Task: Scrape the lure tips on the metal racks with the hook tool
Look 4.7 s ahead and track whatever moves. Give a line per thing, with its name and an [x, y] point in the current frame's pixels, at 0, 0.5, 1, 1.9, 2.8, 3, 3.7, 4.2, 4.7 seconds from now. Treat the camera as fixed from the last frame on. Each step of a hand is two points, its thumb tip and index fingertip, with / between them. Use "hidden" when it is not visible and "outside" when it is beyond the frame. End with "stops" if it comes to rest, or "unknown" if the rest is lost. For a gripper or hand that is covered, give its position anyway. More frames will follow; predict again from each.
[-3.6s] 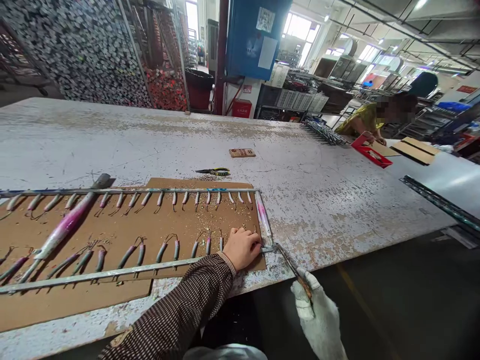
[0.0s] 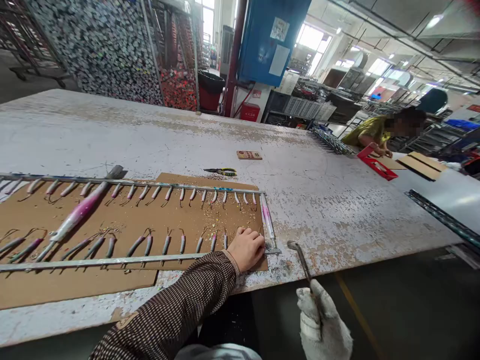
metal hook tool: [306, 270] [287, 280] [295, 275] [300, 271] [301, 266] [302, 267] [297, 270] [304, 279] [281, 280]
right hand: [301, 298]/[306, 282] [291, 296]/[292, 280] [296, 297]/[297, 281] [296, 296]/[296, 280] [295, 291]/[297, 276] [297, 290]/[298, 275] [297, 291]/[297, 277] [302, 301]/[305, 284] [289, 297]/[290, 282]

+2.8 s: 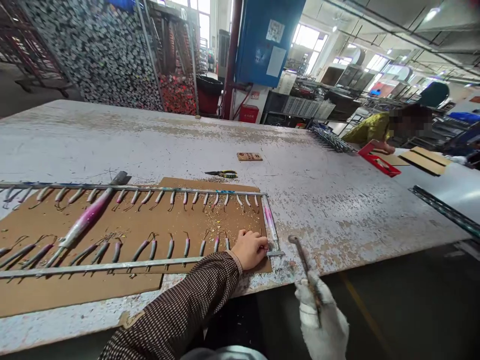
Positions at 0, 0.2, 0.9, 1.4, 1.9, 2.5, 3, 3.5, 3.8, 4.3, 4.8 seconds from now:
metal hook tool: [306, 266] [306, 267] [302, 270] [308, 278] [286, 280] [312, 275] [294, 286] [304, 280] [312, 277] [287, 289] [315, 275]
right hand: [301, 291]/[302, 276] [302, 290]/[303, 275] [302, 291]/[302, 277] [308, 300]/[311, 284] [294, 297]/[295, 282] [304, 300]/[305, 282] [294, 299]/[295, 284] [297, 301]/[297, 282] [300, 300]/[301, 281] [295, 298]/[292, 281] [300, 297]/[303, 279]

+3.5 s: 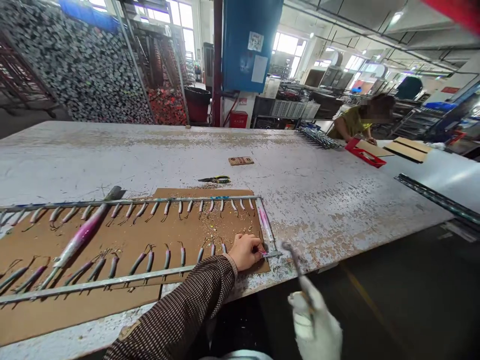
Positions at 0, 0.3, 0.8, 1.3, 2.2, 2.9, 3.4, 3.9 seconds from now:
metal hook tool: [300, 273] [307, 269] [285, 283] [309, 266] [304, 266] [291, 275] [281, 282] [304, 267]

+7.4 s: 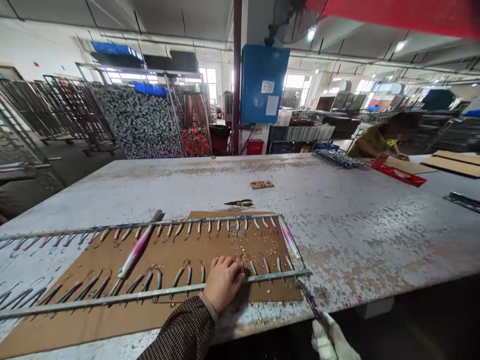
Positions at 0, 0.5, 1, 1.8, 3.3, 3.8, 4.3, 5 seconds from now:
metal hook tool: hidden [314, 312] [312, 309] [313, 292] [307, 290] [312, 280] [308, 290] [315, 294]
metal rack with hooked prongs and pink crossbars: [137, 249] [141, 247] [147, 243] [144, 247] stops
left hand: [241, 275]/[244, 271] [273, 266]/[265, 266] [279, 268]/[279, 272] [278, 270]/[280, 272] [279, 270]/[279, 274] [279, 270]/[279, 274] [280, 271]/[280, 274] [281, 275]/[282, 277]

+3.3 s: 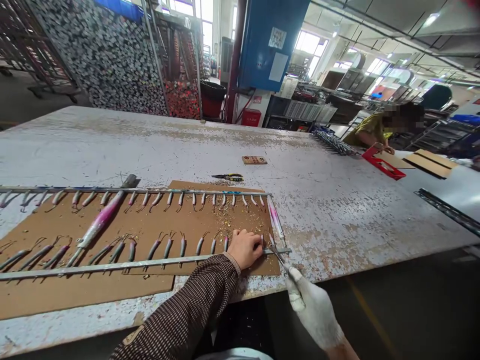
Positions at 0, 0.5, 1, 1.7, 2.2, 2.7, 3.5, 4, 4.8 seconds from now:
metal hook tool: [286, 267] [293, 259] [286, 268] [292, 270] [296, 273] [289, 277] [300, 263] [286, 274] [301, 260]
right hand: [294, 281]/[289, 265] [296, 279]/[291, 263] [295, 277]/[288, 262] [299, 286]/[294, 270] [300, 292]/[298, 275] [294, 289]/[292, 272] [299, 288]/[302, 269] [293, 286]/[291, 271] [297, 286]/[297, 267]

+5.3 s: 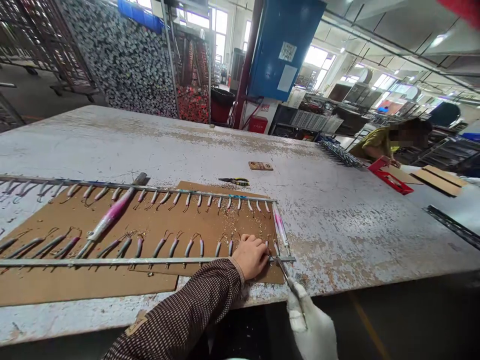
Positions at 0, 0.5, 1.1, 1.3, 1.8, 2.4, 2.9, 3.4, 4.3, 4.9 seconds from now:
metal hook tool: [287, 278] [296, 273] [305, 267] [284, 278] [294, 271] [304, 267] [285, 280] [300, 267] [297, 265] [297, 264]

